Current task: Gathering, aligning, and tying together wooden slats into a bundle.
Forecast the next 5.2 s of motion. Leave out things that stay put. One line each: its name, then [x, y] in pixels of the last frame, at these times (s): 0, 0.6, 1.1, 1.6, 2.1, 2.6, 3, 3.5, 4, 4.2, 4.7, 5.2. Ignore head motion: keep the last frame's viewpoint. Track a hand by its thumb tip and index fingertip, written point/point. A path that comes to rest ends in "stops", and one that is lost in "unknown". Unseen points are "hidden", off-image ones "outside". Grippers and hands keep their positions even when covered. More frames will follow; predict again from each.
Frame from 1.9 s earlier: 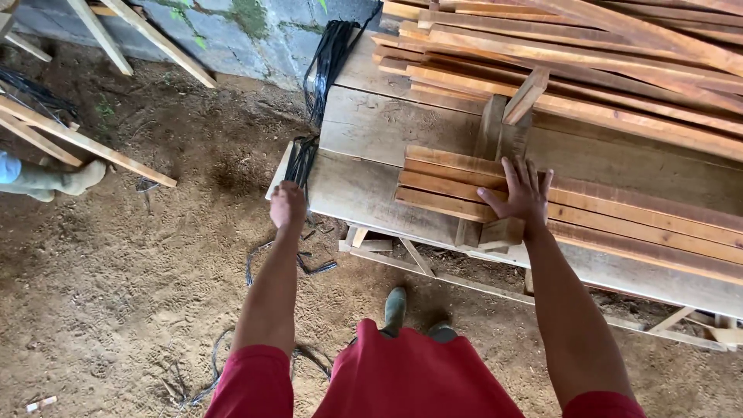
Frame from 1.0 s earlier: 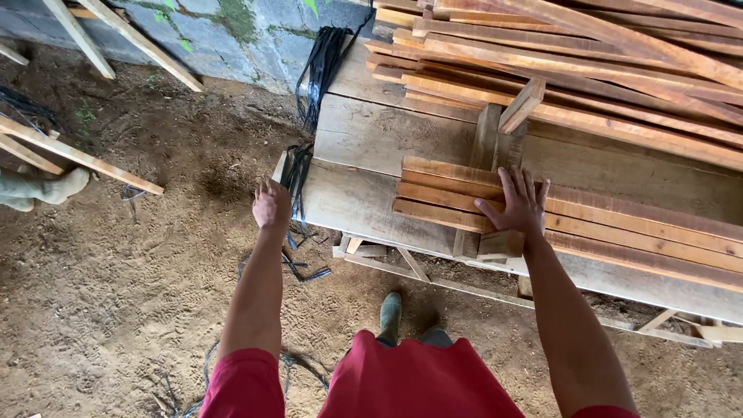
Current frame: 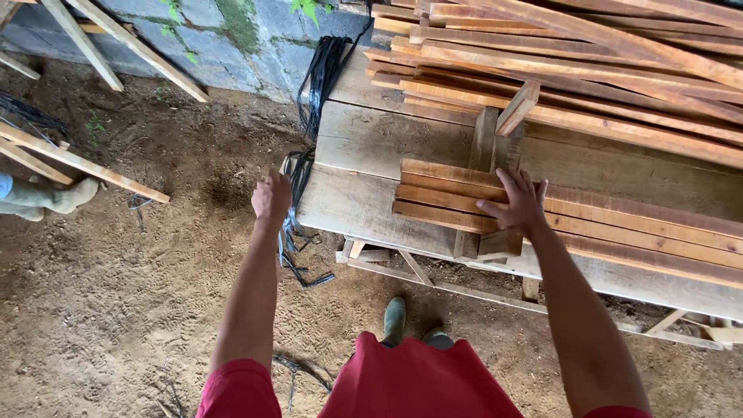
black plastic tie strap: [282, 186] [420, 158] [391, 162] [456, 119] [446, 230] [471, 189] [474, 179] [468, 185] [472, 193] [472, 192] [476, 187] [469, 196]
left hand: [287, 177]/[284, 184] [403, 189]/[403, 191] [330, 224]/[329, 226] [391, 248]/[395, 249] [452, 222]/[467, 220] [480, 165]/[477, 179] [483, 157]/[486, 166] [486, 149]/[484, 153] [482, 168]/[483, 173] [478, 170]/[480, 184] [465, 153]/[467, 167] [448, 157]/[450, 161]
right hand: [479, 203]/[497, 169] [461, 106]/[447, 117] [460, 79]/[449, 89] [459, 130]/[462, 134] [490, 121]/[485, 133] [481, 139]/[477, 145] [488, 130]/[487, 139] [495, 147]/[486, 152] [505, 153]/[502, 168] [498, 162]/[499, 172] [489, 166]/[481, 159] [499, 127]/[492, 138]

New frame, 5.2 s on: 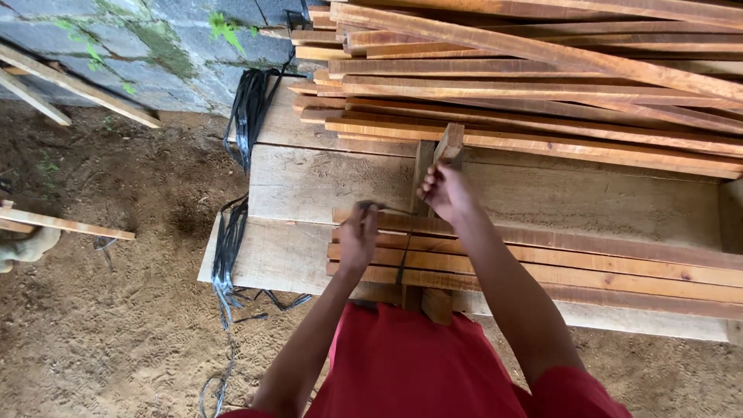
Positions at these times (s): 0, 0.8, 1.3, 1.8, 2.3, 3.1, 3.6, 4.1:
left hand: [376, 208]/[381, 209] [398, 233]/[403, 247] [395, 242]/[397, 253] [382, 238]/[392, 234] [396, 249]/[405, 235] [398, 229]/[401, 231] [389, 223]/[401, 235] [384, 226]/[402, 225]
right hand: [438, 160]/[431, 172] [384, 173]/[389, 187] [373, 184]/[388, 191] [385, 192]/[389, 192] [407, 174]/[399, 185] [416, 163]/[421, 175] [389, 168]/[398, 184] [379, 190]/[386, 196]

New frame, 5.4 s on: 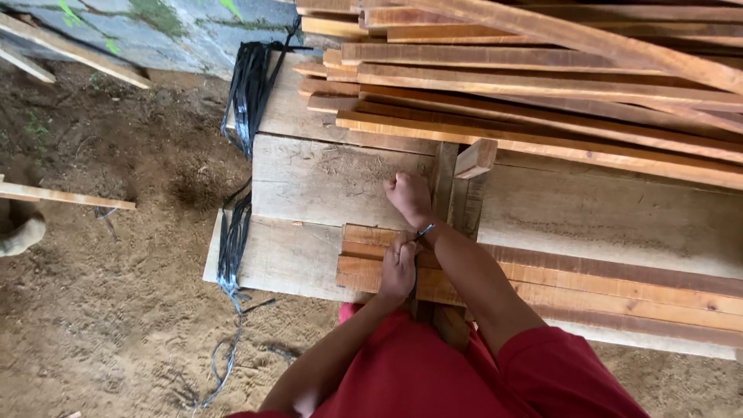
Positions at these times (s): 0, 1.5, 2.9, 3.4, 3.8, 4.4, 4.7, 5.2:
black plastic tie strap: [417, 250] [417, 259] [419, 258] [421, 272] [419, 267] [417, 258] stops
left hand: [404, 233]/[420, 253] [396, 221]/[401, 214] [419, 217]/[418, 221] [427, 232]/[424, 222] [428, 231]/[420, 225] [418, 224]/[415, 223] [415, 221]/[414, 222] [410, 237]/[397, 218]
right hand: [391, 183]/[399, 192] [428, 248]/[419, 241] [447, 230]/[441, 222] [420, 192]/[413, 203] [407, 166]/[399, 175] [418, 236]/[417, 218] [421, 231]/[418, 217] [420, 233]/[436, 245]

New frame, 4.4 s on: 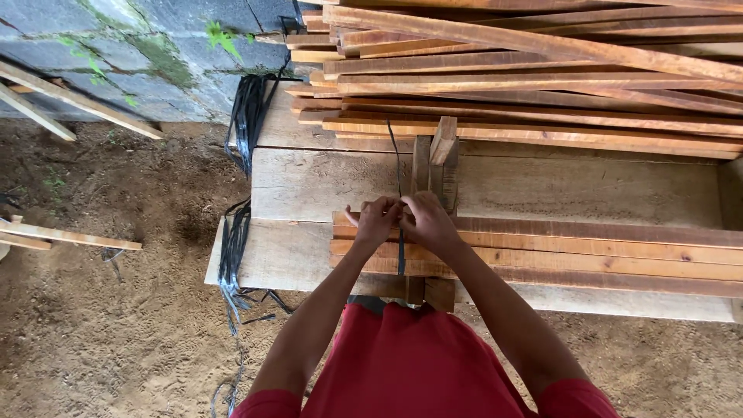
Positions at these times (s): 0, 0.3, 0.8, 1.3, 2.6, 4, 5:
bundle of wooden slats: [543, 253] [543, 253] [543, 253] [543, 253] [543, 253] [550, 245] [561, 232]
left hand: [402, 207]/[400, 208] [399, 204]/[399, 207] [395, 217]/[382, 201] [396, 212]/[377, 204] [400, 213]/[396, 216] [350, 223]/[352, 241] [260, 257]/[263, 261]
right hand: [402, 215]/[399, 199] [404, 211]/[401, 199] [404, 214]/[419, 224] [404, 211]/[405, 213] [401, 209]/[401, 206] [359, 228]/[372, 210] [351, 235]/[355, 220]

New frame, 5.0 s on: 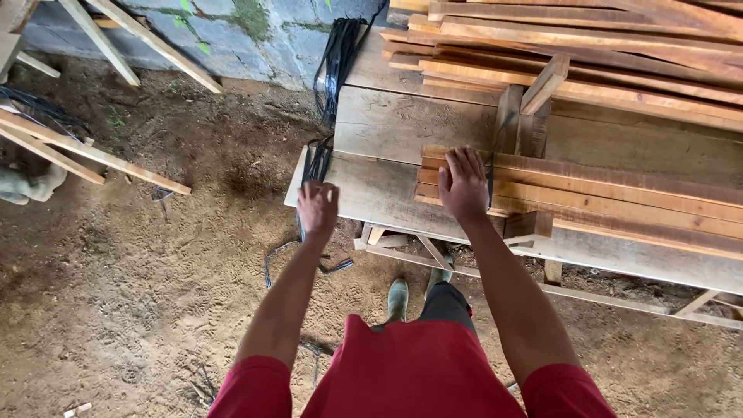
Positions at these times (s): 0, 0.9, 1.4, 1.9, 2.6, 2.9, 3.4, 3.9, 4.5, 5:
bundle of wooden slats: [592, 203] [592, 203] [592, 203] [592, 203] [592, 203] [592, 203] [651, 225] [741, 224] stops
black plastic tie strap: hidden [393, 185] [602, 240] [693, 251] outside outside outside outside outside outside
left hand: [336, 186]/[336, 192] [398, 194]/[382, 195] [550, 222]/[557, 216] [633, 223]/[637, 221] [700, 207]/[692, 197] outside outside outside [706, 273]/[686, 269] outside
right hand: [441, 166]/[448, 152] [427, 205]/[427, 179] [656, 266]/[654, 267] outside/[727, 267] outside outside outside outside outside outside

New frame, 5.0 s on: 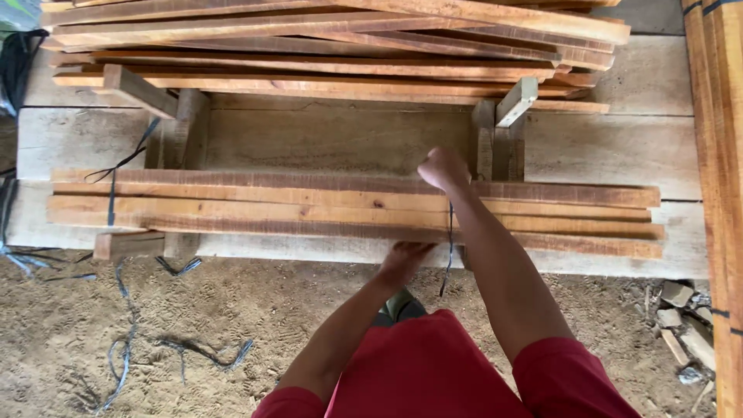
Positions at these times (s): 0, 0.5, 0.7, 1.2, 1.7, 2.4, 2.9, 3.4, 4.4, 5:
black plastic tie strap: [450, 218] [452, 231] [455, 246] [481, 200] [453, 208] [455, 190] [445, 208] [440, 197] [445, 207] [438, 217]
left hand: [424, 253]/[435, 240] [432, 286]/[446, 283] [419, 286]/[442, 275] [425, 278]/[441, 275] [460, 183]/[467, 180] [449, 139]/[444, 127] [448, 182]/[455, 198] [429, 172]/[432, 176] [444, 200]/[446, 225] [431, 202]/[433, 210]
right hand: [429, 169]/[428, 175] [433, 164]/[434, 161] [444, 201]/[441, 198] [480, 198]/[465, 190] [462, 167]/[458, 168] [466, 157]/[465, 159] [472, 182]/[463, 179] [481, 181]/[471, 178] [441, 143]/[438, 157] [425, 147]/[427, 156]

